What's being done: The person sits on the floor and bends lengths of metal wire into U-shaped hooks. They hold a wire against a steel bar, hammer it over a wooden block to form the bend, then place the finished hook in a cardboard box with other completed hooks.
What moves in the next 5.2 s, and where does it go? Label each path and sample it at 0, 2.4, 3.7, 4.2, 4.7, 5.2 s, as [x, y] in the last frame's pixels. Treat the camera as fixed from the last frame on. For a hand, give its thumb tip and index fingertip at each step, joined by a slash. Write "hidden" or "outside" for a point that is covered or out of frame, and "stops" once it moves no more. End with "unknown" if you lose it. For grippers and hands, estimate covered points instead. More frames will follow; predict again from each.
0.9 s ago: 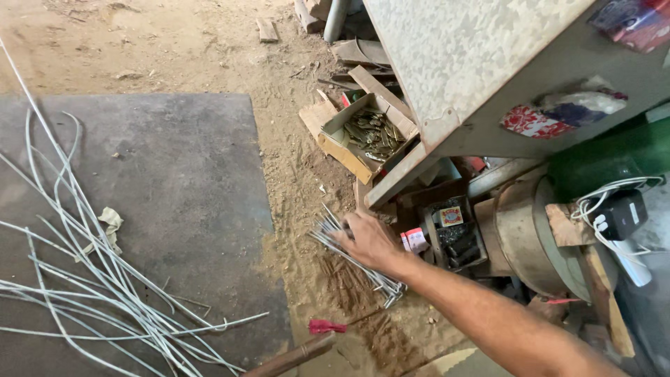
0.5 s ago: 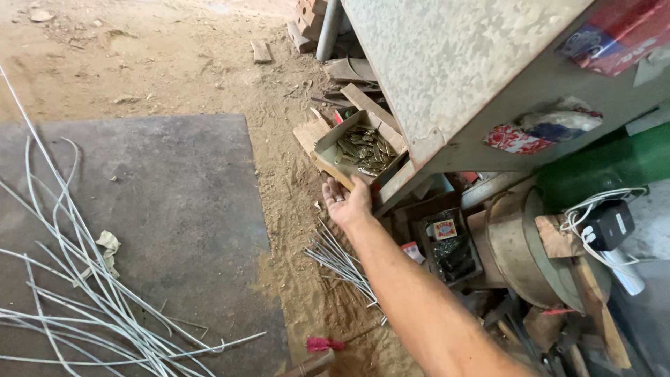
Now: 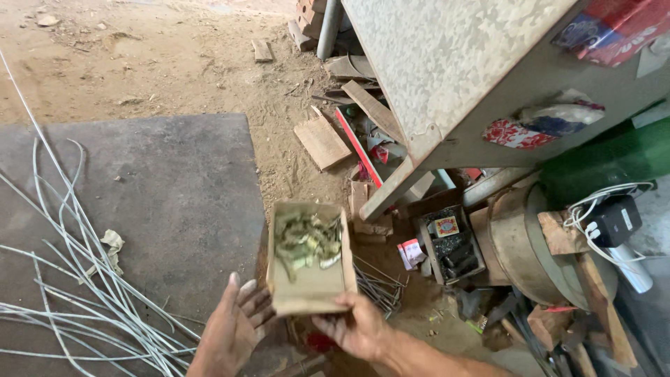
bundle of curved wires: [105, 298] [134, 293] [80, 367] [102, 350] [119, 347] [119, 337]
pair of long straight wires: [37, 128] outside [128, 244] [75, 249] [72, 246] [107, 196]
left hand: [238, 274]/[263, 280] outside [80, 324]/[94, 334] [121, 323]/[125, 312] [121, 319]/[151, 312] [160, 313]/[142, 343]
right hand: [325, 286]/[308, 284] [144, 300]/[155, 274] [206, 299]/[202, 304] [179, 324]/[182, 322] [135, 323]/[136, 326] [228, 265]/[233, 256]

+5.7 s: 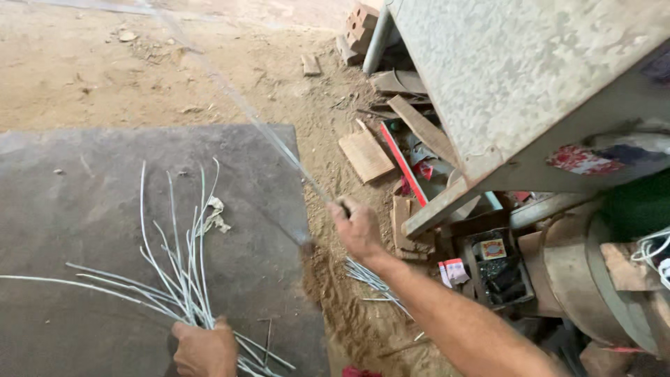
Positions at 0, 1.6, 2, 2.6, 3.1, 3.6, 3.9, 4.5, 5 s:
bundle of bent wire hooks: [372, 281] [389, 273] [395, 262] [388, 269] stops
bundle of curved wires: [194, 309] hidden hidden [24, 375] outside stops
pair of long straight wires: [262, 126] [362, 182] [363, 179] [320, 227] stops
right hand: [322, 195]/[328, 209] [383, 278]/[389, 264] [390, 270]/[396, 253] [385, 309]/[380, 292] [363, 367]/[361, 351] outside outside outside outside

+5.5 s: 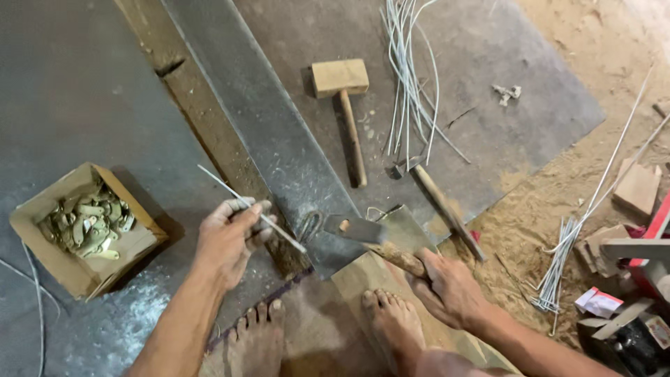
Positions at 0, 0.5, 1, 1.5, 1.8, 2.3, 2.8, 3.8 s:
steel hammer with pale wooden handle: [382, 246] [385, 257] [367, 251] [356, 250] [387, 262] [360, 235] [378, 259] [361, 239]
short wire piece: [252, 208] [276, 208] [278, 211] [273, 207] [273, 208] [274, 206] [268, 202] [278, 204]
left hand: [254, 211]/[254, 206] [280, 204]/[276, 202] [286, 199]/[278, 203] [286, 201]/[277, 203] [285, 201]/[275, 204] [285, 201]/[277, 205] [287, 202]/[276, 207] [292, 202]/[279, 207]
right hand: [410, 277]/[421, 269] [404, 298]/[419, 296] [393, 288]/[407, 284] [392, 293]/[405, 282] [399, 296]/[402, 288] [392, 283]/[406, 276] [387, 290]/[396, 282] [388, 284]/[402, 277]

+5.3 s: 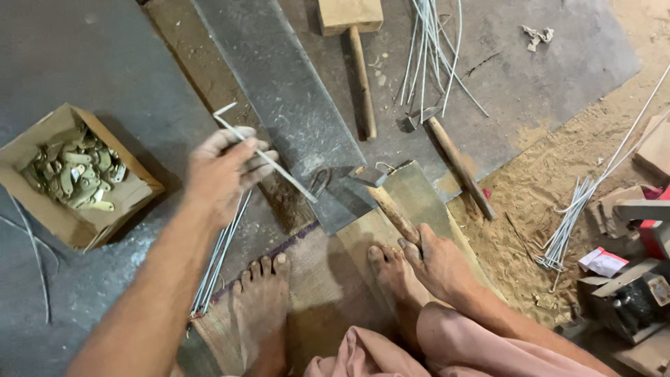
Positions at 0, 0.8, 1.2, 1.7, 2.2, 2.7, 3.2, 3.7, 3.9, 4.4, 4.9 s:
steel hammer with pale wooden handle: [387, 204] [379, 202] [399, 188] [386, 227] [373, 198] [415, 197] [439, 194] [405, 215] [404, 212] [385, 215] [390, 202]
short wire piece: [264, 155] [284, 159] [285, 159] [283, 157] [284, 155] [284, 153] [233, 165] [173, 234] stops
short wire piece: hidden hidden hidden hidden hidden hidden hidden hidden hidden [214, 190] [270, 150]
left hand: [253, 143]/[251, 131] [286, 145]/[281, 147] [284, 145]/[281, 148] [284, 145]/[278, 149] [290, 147]/[282, 150] [290, 149]/[288, 147] [243, 166]/[238, 164] [224, 258]/[208, 255] [216, 257]/[211, 257] [226, 203]/[224, 183] [287, 154]/[283, 151]
right hand: [403, 245]/[421, 240] [404, 245]/[416, 237] [401, 243]/[414, 233] [404, 247]/[417, 235] [401, 244]/[415, 237] [418, 241]/[427, 237] [386, 219]/[385, 210] [417, 251]/[426, 250] [416, 250]/[427, 251] [411, 252]/[422, 250] [416, 245]/[424, 239]

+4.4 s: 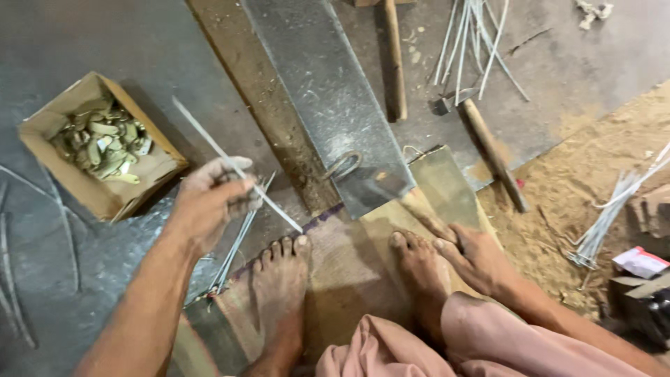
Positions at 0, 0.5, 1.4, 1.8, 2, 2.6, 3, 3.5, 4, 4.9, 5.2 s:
steel hammer with pale wooden handle: [410, 201] [417, 188] [395, 190] [436, 178] [381, 189] [400, 211] [392, 197] [445, 177] [418, 209] [429, 267] [394, 260]
short wire piece: [238, 168] [295, 129] [298, 122] [298, 119] [292, 113] [295, 112] [294, 110] [293, 156] [313, 177] [339, 190] [309, 197]
left hand: [249, 182]/[248, 161] [313, 133]/[309, 130] [319, 130]/[314, 129] [319, 128]/[315, 130] [320, 128]/[315, 129] [324, 129]/[318, 132] [326, 131]/[318, 130] [298, 150]/[297, 144] [315, 168]/[310, 163] [340, 189]/[340, 183] [305, 191]/[310, 192]
right hand: [437, 241]/[448, 239] [443, 234]/[452, 228] [426, 241]/[435, 229] [428, 232]/[442, 224] [423, 240]/[433, 225] [425, 240]/[437, 224] [418, 237]/[435, 224] [460, 242]/[472, 241] [442, 240]/[454, 231] [407, 248]/[402, 231] [399, 271]/[394, 253]

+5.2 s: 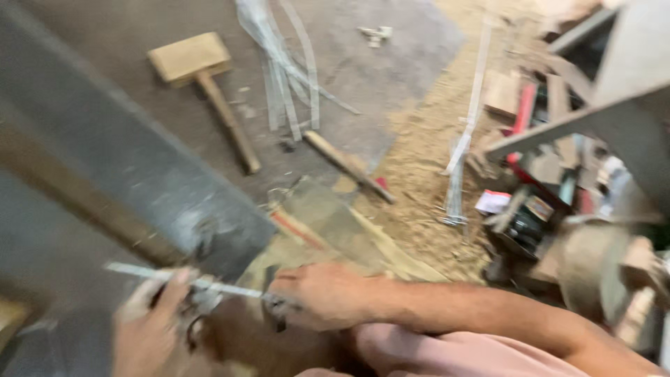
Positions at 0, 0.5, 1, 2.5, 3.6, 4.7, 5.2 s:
steel hammer with pale wooden handle: [281, 306] [312, 293] [307, 294] [260, 234] [258, 232] [285, 249] [295, 235]
short wire piece: [188, 281] [160, 266] [158, 236] [175, 229] [170, 224] [83, 263] [169, 229]
left hand: [179, 277]/[190, 275] [141, 224]/[148, 216] [160, 227]/[158, 229] [178, 218]/[176, 223] [184, 217]/[174, 223] [102, 268]/[107, 256] [167, 226]/[164, 215]
right hand: [286, 315]/[277, 300] [341, 247]/[334, 243] [356, 292]/[363, 278] [316, 262]/[325, 247] [313, 260]/[325, 249] [329, 274]/[344, 262] [332, 264]/[348, 254]

